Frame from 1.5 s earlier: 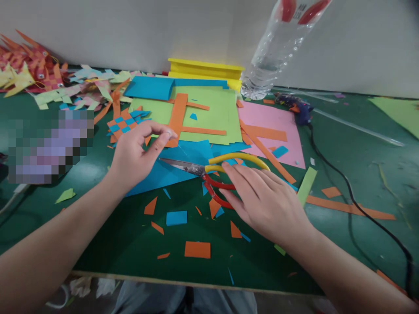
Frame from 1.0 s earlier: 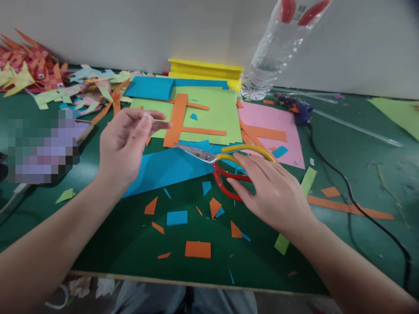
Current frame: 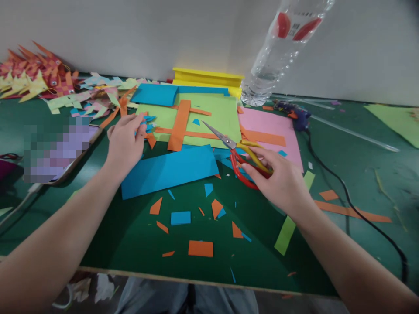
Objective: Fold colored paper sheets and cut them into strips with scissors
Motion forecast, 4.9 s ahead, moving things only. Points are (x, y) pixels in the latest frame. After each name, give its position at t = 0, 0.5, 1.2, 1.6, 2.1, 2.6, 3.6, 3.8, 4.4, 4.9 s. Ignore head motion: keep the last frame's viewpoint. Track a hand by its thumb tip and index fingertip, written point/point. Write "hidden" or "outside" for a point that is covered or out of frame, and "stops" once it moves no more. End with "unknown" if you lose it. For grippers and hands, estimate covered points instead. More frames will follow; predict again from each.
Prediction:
scissors with red and yellow handles: (236, 147) (237, 148) (254, 155) (258, 168) (255, 178) (252, 180) (236, 180) (236, 180) (237, 184) (233, 186)
left hand: (145, 126)/(147, 119) (165, 138)/(168, 132) (193, 184)/(201, 166) (193, 180)/(203, 159) (193, 180)/(204, 162) (194, 178)/(207, 166) (190, 171)/(208, 167) stops
right hand: (243, 164)/(246, 149) (243, 165)/(248, 148) (252, 175)/(258, 151) (263, 185)/(259, 164) (263, 191)/(254, 170) (261, 192)/(250, 172) (247, 193)/(240, 172) (247, 193)/(240, 172) (247, 196)/(238, 174) (244, 198)/(235, 177)

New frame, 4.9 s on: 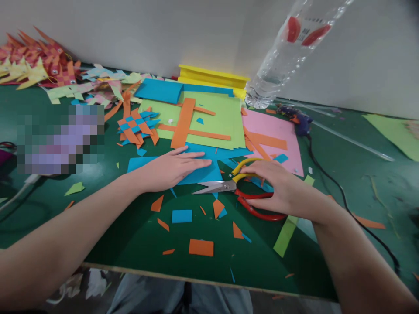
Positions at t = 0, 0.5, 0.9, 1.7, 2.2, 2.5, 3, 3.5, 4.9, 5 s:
long blue paper sheet: (176, 168) (184, 171) (186, 171) (186, 171) (186, 171) (186, 171) (185, 170) (187, 171) (192, 171) (191, 171)

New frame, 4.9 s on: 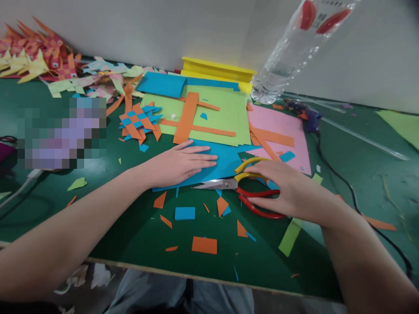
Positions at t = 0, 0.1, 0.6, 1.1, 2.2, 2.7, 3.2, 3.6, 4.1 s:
scissors with red and yellow handles: (237, 184) (234, 184) (230, 186) (223, 190) (215, 192) (210, 194) (206, 196) (201, 196) (200, 197)
right hand: (248, 197)/(243, 178) (245, 198)/(240, 177) (243, 200)/(237, 178) (237, 203)/(233, 181) (228, 205)/(224, 184) (223, 207)/(220, 186) (219, 210)/(217, 187) (213, 211)/(214, 187) (212, 212)/(213, 187)

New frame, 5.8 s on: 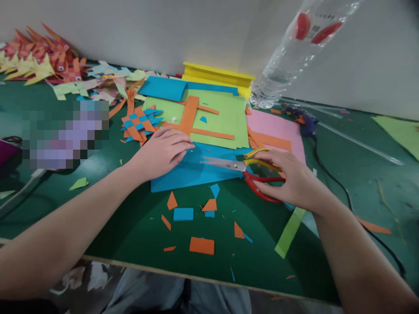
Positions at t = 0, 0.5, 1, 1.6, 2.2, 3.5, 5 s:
scissors with red and yellow handles: (245, 167) (256, 148) stops
long blue paper sheet: (195, 167) (198, 165) (198, 166) (199, 167) (201, 168) (202, 167) (209, 161)
left hand: (187, 152)/(195, 150) (201, 181)/(206, 163) (200, 184)/(205, 163) (200, 187)/(207, 166) (200, 187)/(208, 166) (199, 187)/(210, 159) (198, 166)/(204, 157)
right hand: (252, 179)/(251, 162) (257, 160)/(266, 148) (265, 157)/(268, 142) (233, 186)/(229, 161) (233, 186)/(230, 164) (234, 184)/(232, 161) (249, 174)/(240, 174)

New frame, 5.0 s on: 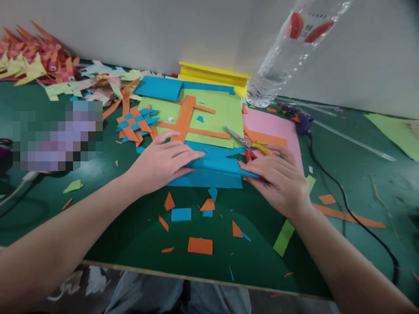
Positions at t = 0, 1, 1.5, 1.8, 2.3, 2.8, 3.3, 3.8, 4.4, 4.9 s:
long blue paper sheet: (206, 160) (207, 162) (209, 162) (205, 162) (194, 136) (199, 141) (214, 154) (216, 161) (218, 154) (219, 156)
left hand: (195, 166)/(201, 156) (198, 172)/(205, 162) (192, 164)/(204, 161) (187, 156)/(200, 151) (178, 142)/(187, 130) (183, 148)/(196, 132) (191, 162)/(213, 151) (194, 165)/(216, 158) (194, 157)/(194, 139) (193, 159)/(199, 146)
right hand: (246, 173)/(237, 173) (250, 172)/(242, 172) (246, 174)/(242, 171) (240, 177)/(257, 142) (242, 182)/(235, 185) (214, 161)/(205, 160) (216, 169)/(210, 161) (216, 170)/(216, 152) (227, 159)/(229, 142) (224, 161)/(225, 148)

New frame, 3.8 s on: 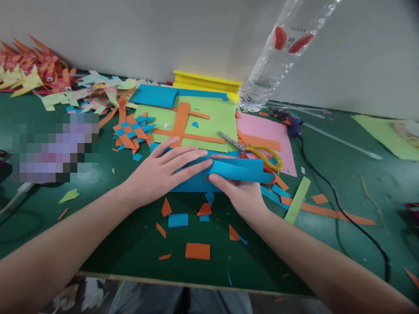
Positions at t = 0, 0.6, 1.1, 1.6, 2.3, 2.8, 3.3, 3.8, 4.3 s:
long blue paper sheet: (209, 167) (212, 159) (212, 161) (237, 164) (233, 159) (243, 163) (248, 163) stops
left hand: (189, 171)/(210, 163) (188, 163)/(189, 145) (188, 165)/(193, 152) (199, 179)/(207, 164) (198, 174)/(192, 168) (200, 176)/(191, 176) (202, 175)/(192, 176) (201, 174)/(191, 178) (199, 174)/(189, 179)
right hand: (209, 176)/(209, 158) (220, 164)/(221, 147) (217, 166)/(218, 153) (203, 179)/(203, 170) (216, 163)/(217, 164) (204, 178)/(208, 169) (204, 175)/(208, 171) stops

